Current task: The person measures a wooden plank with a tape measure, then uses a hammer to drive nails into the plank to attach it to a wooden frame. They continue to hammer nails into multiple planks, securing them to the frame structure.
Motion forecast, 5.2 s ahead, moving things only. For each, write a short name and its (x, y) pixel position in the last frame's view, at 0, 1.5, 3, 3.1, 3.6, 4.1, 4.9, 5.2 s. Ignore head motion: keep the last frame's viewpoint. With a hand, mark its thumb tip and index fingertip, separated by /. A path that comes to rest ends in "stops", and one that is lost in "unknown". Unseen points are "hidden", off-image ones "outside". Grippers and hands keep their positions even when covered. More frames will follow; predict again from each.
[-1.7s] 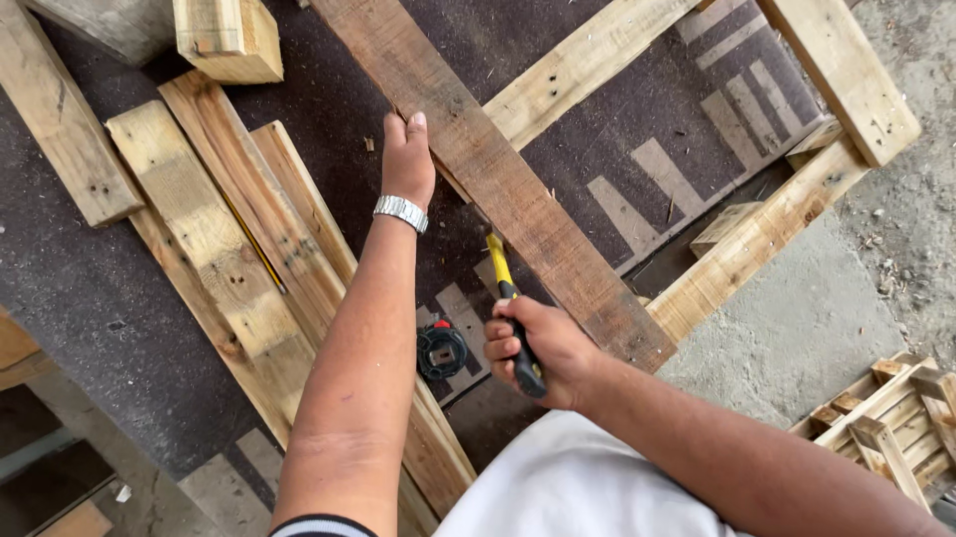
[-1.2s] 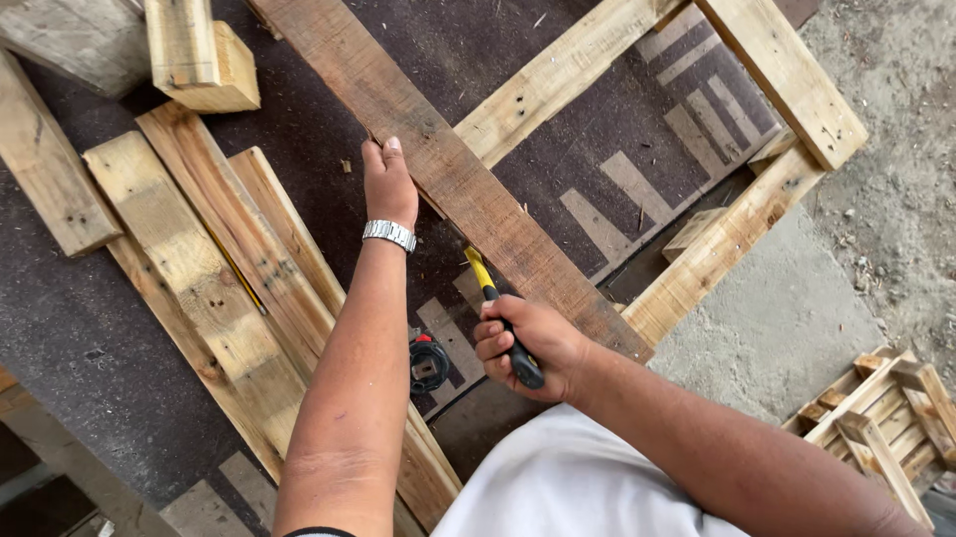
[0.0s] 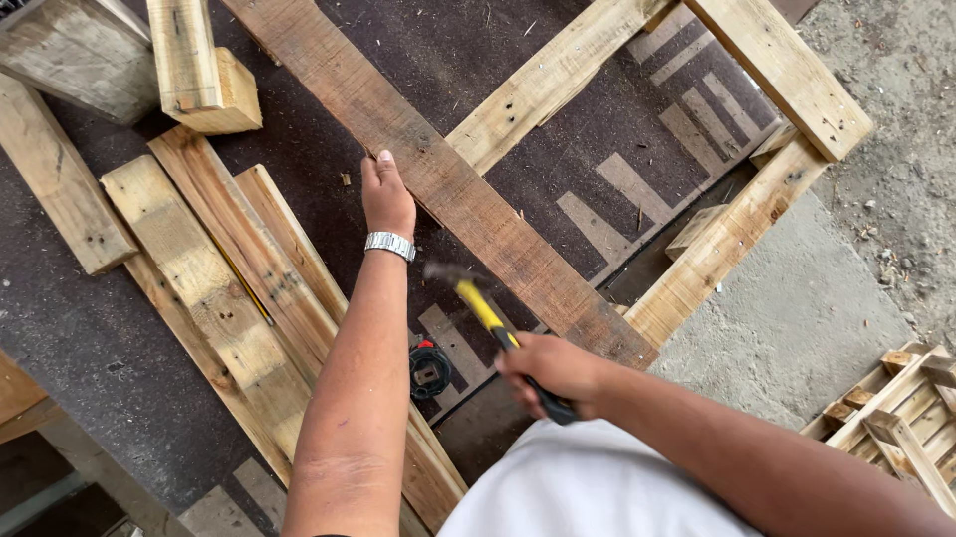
claw hammer with yellow and black handle: (490, 318) (516, 313) (819, 359) (814, 385) (852, 361) (871, 309) (857, 262) (885, 192)
left hand: (381, 145)/(386, 155) (457, 211)/(402, 167) (474, 340)/(462, 313) (507, 330)/(505, 311) (555, 265)/(548, 261) (582, 245)/(569, 245) (726, 159)/(728, 160) (710, 114)/(719, 112)
right hand: (497, 367)/(510, 368) (570, 355)/(557, 329) (791, 396)/(808, 402) (794, 420)/(808, 423) (809, 358)/(816, 359) (824, 322)/(829, 322) (856, 291)/(867, 288) (898, 221)/(907, 217)

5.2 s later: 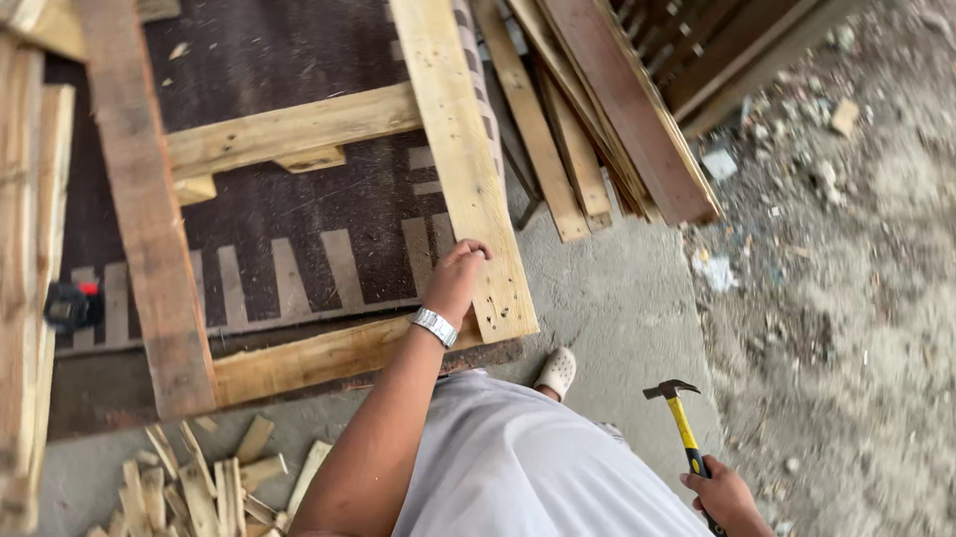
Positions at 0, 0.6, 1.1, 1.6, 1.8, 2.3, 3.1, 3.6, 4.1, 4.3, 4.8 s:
claw hammer with yellow and black handle: (686, 436) (665, 179) (465, 19) (451, 80) (455, 79) (451, 82) (464, 74) (400, 73) (328, 106) (320, 110) (238, 116)
small steel nail: hidden hidden hidden hidden hidden hidden hidden (88, 204) (120, 181) (118, 178) hidden
left hand: (480, 255)/(492, 258) (471, 312)/(482, 322) (412, 368)/(417, 358) (436, 443)/(439, 438) (433, 442)/(438, 439) (433, 442)/(438, 439) (298, 339)/(287, 331) (93, 205)/(108, 208) (115, 179)/(122, 185) (122, 183)/(123, 186) (125, 187)/(125, 188)
right hand: (676, 471)/(692, 473) (667, 229)/(675, 228) (500, 66)/(502, 55) (487, 107)/(489, 100) (487, 110)/(493, 104) (490, 113)/(493, 107) (501, 98)/(505, 97) (439, 93)/(430, 96) (364, 118)/(360, 119) (353, 120)/(349, 122) (270, 125)/(276, 133)

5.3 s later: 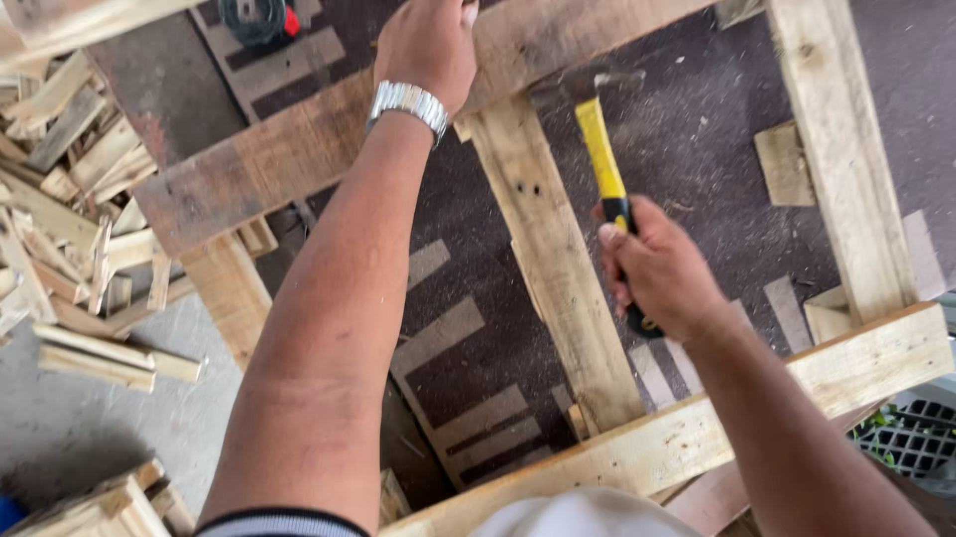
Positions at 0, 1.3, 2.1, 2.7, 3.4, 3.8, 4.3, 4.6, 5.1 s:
claw hammer with yellow and black handle: (606, 176) (638, 63) (642, 74) (607, 86) (601, 75) outside (845, 170) (659, 14) (853, 181)
left hand: (471, 5)/(469, 5) (495, 20)/(494, 25) (472, 23)/(467, 10) (473, 32)/(476, 19) (451, 33)/(446, 44) (418, 28)/(413, 41) (417, 31)/(405, 18) (421, 31)/(409, 28) (420, 38)/(410, 40)
right hand: (607, 226)/(596, 222) (620, 130)/(638, 93) (628, 144)/(639, 128) (614, 162)/(626, 147) (619, 149)/(632, 134) (734, 104)/(702, 114) (843, 64)/(760, 104) (678, 131)/(677, 138) (771, 110)/(730, 106)

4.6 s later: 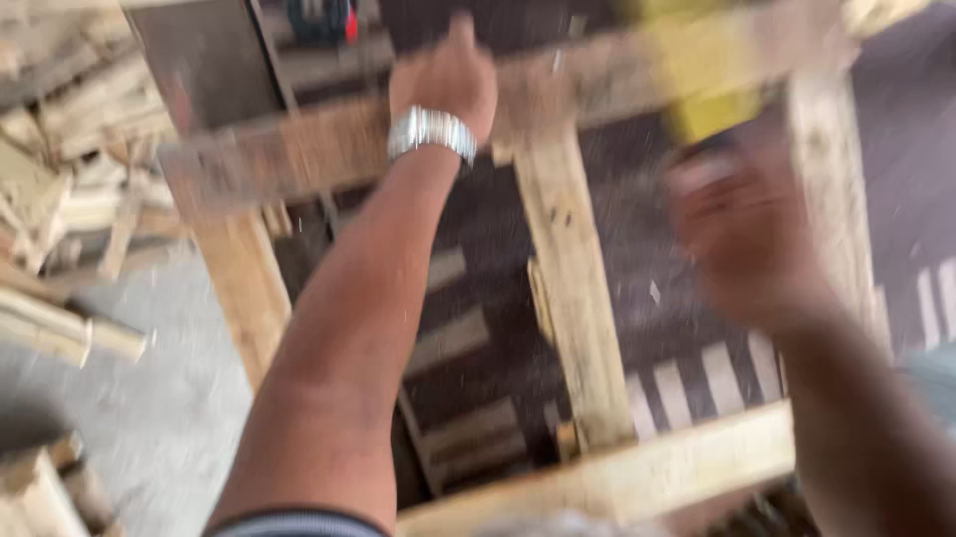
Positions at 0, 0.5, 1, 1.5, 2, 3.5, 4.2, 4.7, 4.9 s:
claw hammer with yellow and black handle: (705, 82) (854, 256) (603, 139) (833, 100) (645, 309) (633, 470) (591, 522) (416, 386) (397, 423)
left hand: (476, 52)/(462, 46) (473, 58)/(460, 58) (470, 55)/(457, 48) (473, 51)/(458, 47) (509, 83)/(501, 42) (312, 316)/(325, 289) (383, 244)/(386, 238) (406, 328)/(411, 326) (398, 348)/(405, 347)
right hand: (708, 187)/(701, 193) (789, 183)/(753, 173) (640, 199)/(643, 216) (711, 123)/(708, 139) (639, 374)/(635, 385) (576, 498)/(626, 503) (516, 524)/outside (353, 422)/(400, 427) (320, 459)/(371, 469)

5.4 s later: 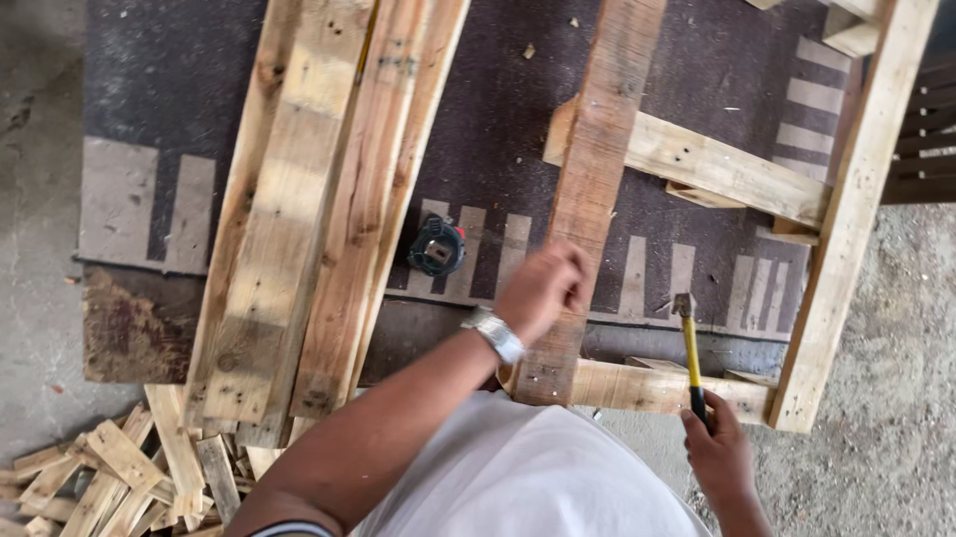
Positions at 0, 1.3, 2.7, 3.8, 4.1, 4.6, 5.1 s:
claw hammer with yellow and black handle: (693, 362) (672, 382) (661, 356) (657, 348) (650, 326) (674, 246) (666, 212)
small steel nail: hidden hidden hidden (540, 150) (611, 120) (615, 145) (610, 146)
left hand: (570, 269)/(584, 281) (557, 286)/(557, 298) (557, 169)/(562, 111) (536, 152)/(554, 138) (611, 123)/(618, 125) (607, 143)/(619, 139) (607, 146)/(609, 144)
right hand: (684, 414)/(693, 397) (664, 431)/(659, 412) (648, 406)/(659, 396) (649, 397)/(652, 389) (649, 374)/(641, 363) (676, 306)/(679, 291) (670, 272)/(672, 271)

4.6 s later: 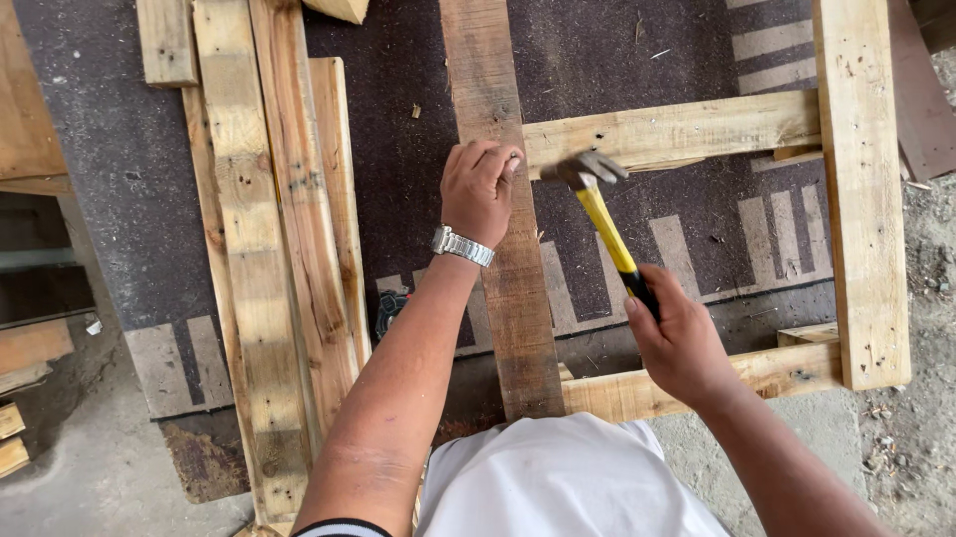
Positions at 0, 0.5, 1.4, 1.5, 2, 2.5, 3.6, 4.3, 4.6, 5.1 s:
claw hammer with yellow and black handle: (612, 239) (592, 206) (858, 168) (889, 272) (847, 316) (579, 206) (571, 231) (625, 85) outside outside
small steel nail: hidden hidden hidden hidden hidden hidden (413, 56) outside outside outside
left hand: (509, 162)/(516, 155) (516, 161)/(516, 159) (540, 273)/(513, 268) (538, 271)/(513, 267) (542, 265)/(514, 262) (541, 260)/(512, 258) (404, 61)/(401, 44) outside outside outside
right hand: (632, 303)/(638, 282) (618, 268)/(622, 263) (812, 214)/(771, 230) (879, 246)/(820, 261) (668, 258)/(664, 248) (596, 235)/(614, 244) (584, 273)/(595, 273) (622, 142)/(618, 148) outside outside

